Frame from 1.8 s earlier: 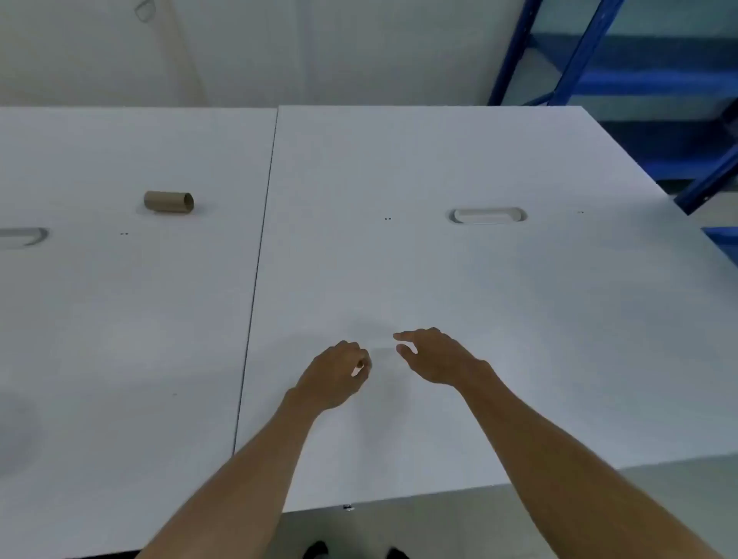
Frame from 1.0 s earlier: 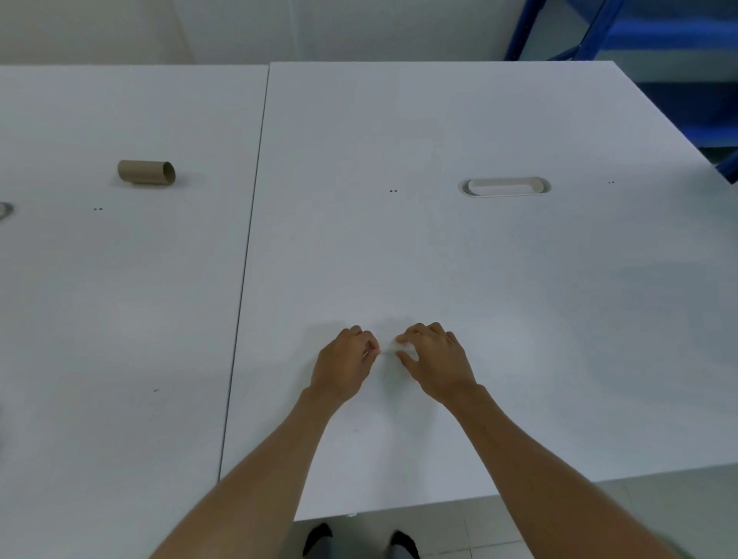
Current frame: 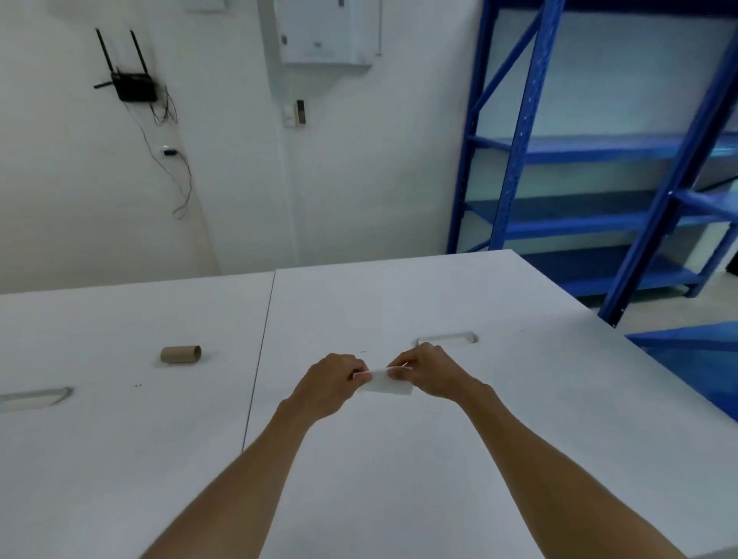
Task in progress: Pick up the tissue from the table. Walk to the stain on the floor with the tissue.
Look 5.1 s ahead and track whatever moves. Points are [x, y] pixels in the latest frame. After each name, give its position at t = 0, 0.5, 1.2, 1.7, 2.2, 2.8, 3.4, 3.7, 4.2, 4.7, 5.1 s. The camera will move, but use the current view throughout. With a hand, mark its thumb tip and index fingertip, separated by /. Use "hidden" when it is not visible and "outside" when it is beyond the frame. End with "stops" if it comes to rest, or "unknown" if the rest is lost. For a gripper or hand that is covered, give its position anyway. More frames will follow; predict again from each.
white folded tissue: [386, 382] [449, 336] outside hidden hidden hidden outside outside outside outside outside
left hand: [368, 371]/[362, 383] [438, 331]/[437, 337] outside unknown
right hand: [392, 371]/[388, 375] [464, 330]/[459, 328] outside unknown

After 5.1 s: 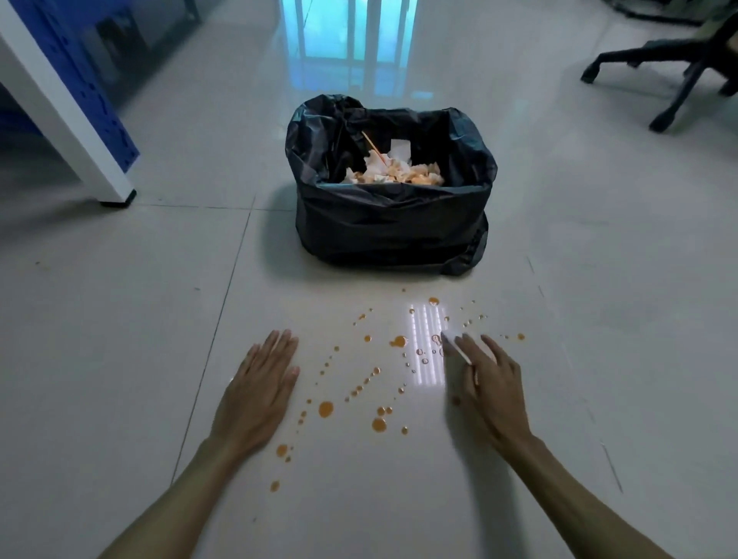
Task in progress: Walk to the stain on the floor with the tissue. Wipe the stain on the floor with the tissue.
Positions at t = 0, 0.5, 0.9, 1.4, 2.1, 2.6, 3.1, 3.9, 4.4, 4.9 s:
white folded tissue: [453, 345] [406, 324] [311, 349] [310, 349] [489, 348] [371, 358] [338, 387] [400, 390] [288, 436] [401, 423]
left hand: [291, 369]/[290, 335] [289, 366]/[291, 333] [283, 364]/[289, 334] [284, 363]/[289, 333] [286, 374]/[282, 346] [277, 390]/[280, 357] [277, 397]/[279, 359] [251, 438]/[259, 396] [231, 438]/[250, 400] [239, 445]/[252, 402]
right hand: [472, 362]/[458, 339] [387, 361]/[391, 335] [310, 379]/[310, 359] [320, 402]/[309, 356] [489, 368]/[485, 359] [366, 393]/[367, 373] [361, 427]/[342, 399] [391, 437]/[394, 409] [296, 492]/[293, 449] [376, 492]/[399, 439]

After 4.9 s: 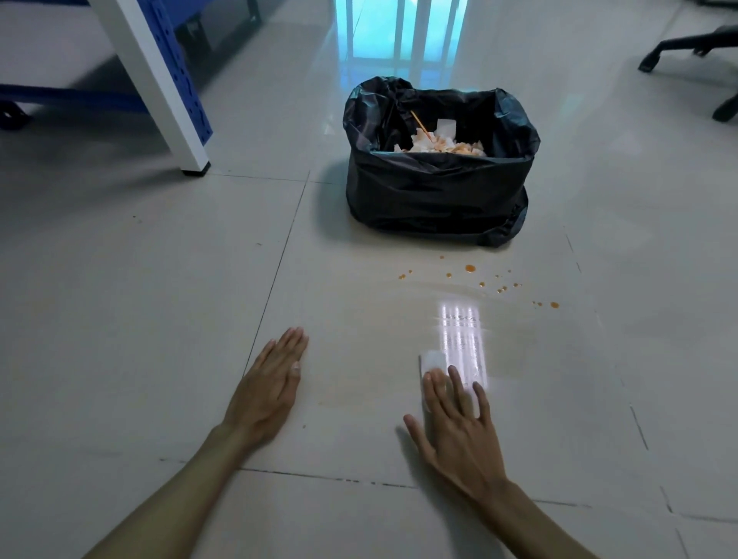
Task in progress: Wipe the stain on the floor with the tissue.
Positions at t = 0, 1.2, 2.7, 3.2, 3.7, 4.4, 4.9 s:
white folded tissue: [434, 364] [557, 290] [448, 245] [416, 280] [501, 258] [393, 284] [383, 270]
left hand: [294, 363]/[305, 334] [334, 315]/[315, 284] [332, 316]/[318, 291] [331, 311]/[318, 281] [330, 314]/[317, 287] [329, 310]/[317, 280] [329, 307]/[319, 278]
right hand: [409, 418]/[431, 380] [512, 310]/[554, 295] [409, 263]/[442, 246] [397, 320]/[412, 302] [463, 277]/[495, 263] [399, 315]/[391, 303] [391, 273]/[387, 273]

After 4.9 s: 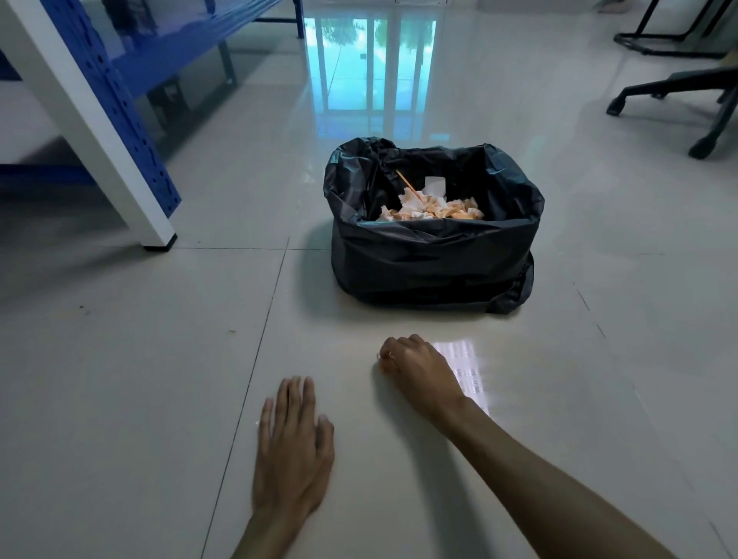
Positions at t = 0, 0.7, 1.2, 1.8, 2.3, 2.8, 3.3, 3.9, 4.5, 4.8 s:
white folded tissue: [382, 356] [525, 337] [331, 348] [351, 356] [368, 363] [569, 387] [329, 415] [598, 419] [316, 457] [483, 411]
left hand: [319, 416]/[306, 375] [320, 419]/[305, 378] [317, 423]/[306, 382] [318, 421]/[303, 380] [317, 421]/[302, 377] [318, 424]/[303, 380] [305, 446]/[304, 401] [306, 467]/[301, 417] [299, 498]/[300, 445] [300, 499]/[305, 446]
right hand: [392, 360]/[386, 359] [488, 355]/[532, 334] [323, 387]/[333, 349] [474, 357]/[502, 329] [361, 408]/[372, 372] [534, 418]/[568, 381] [323, 472]/[334, 412] [574, 456]/[600, 414] [306, 529]/[315, 451] [458, 472]/[480, 413]

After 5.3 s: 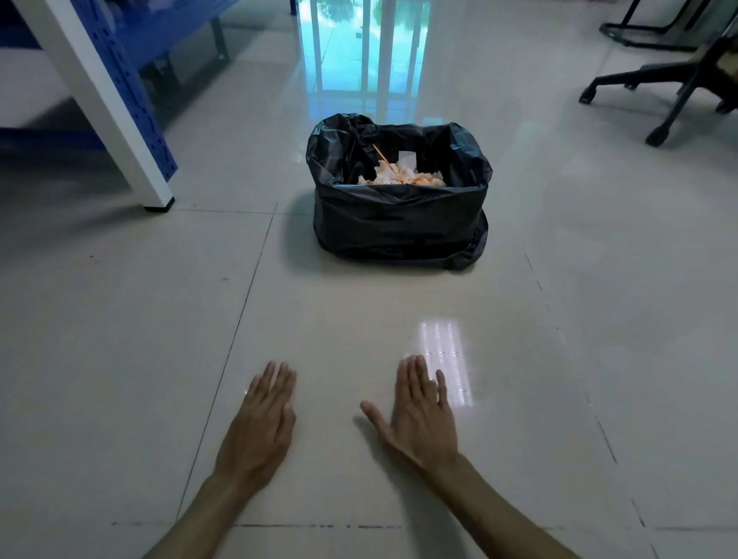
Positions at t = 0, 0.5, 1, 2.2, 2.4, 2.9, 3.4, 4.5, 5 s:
white folded tissue: [408, 359] [384, 380] hidden [315, 426] [433, 374] [369, 347] [501, 307] [367, 282] [443, 277]
left hand: [286, 402]/[289, 367] [278, 402]/[289, 370] [283, 404]/[288, 370] [289, 371]/[296, 363] [295, 368]/[298, 352] [301, 359]/[301, 331] [310, 336]/[300, 307] [304, 319]/[301, 301] [297, 318]/[301, 297]
right hand: [366, 403]/[408, 371] [378, 435]/[387, 385] [400, 442]/[430, 402] [318, 477]/[319, 427] [428, 416]/[435, 383] [362, 380]/[367, 359] [482, 324]/[499, 311] [359, 309]/[366, 300] [431, 295]/[440, 284]

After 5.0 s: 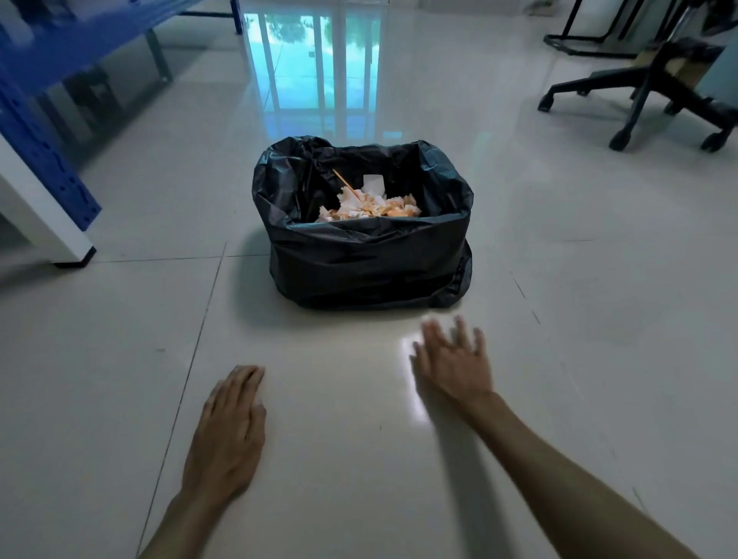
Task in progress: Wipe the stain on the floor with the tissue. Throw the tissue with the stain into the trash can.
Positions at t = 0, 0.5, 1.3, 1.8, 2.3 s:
white folded tissue: [429, 320] [303, 451] [451, 401] [450, 399] [438, 261]
left hand: [253, 399]/[259, 366] [268, 445]/[264, 397] [268, 456]/[266, 410] [311, 332]/[307, 290] [333, 231]/[322, 206]
right hand: [418, 345]/[426, 326] [310, 506]/[311, 460] [479, 440]/[457, 413] [478, 418]/[460, 408] [449, 271]/[447, 266]

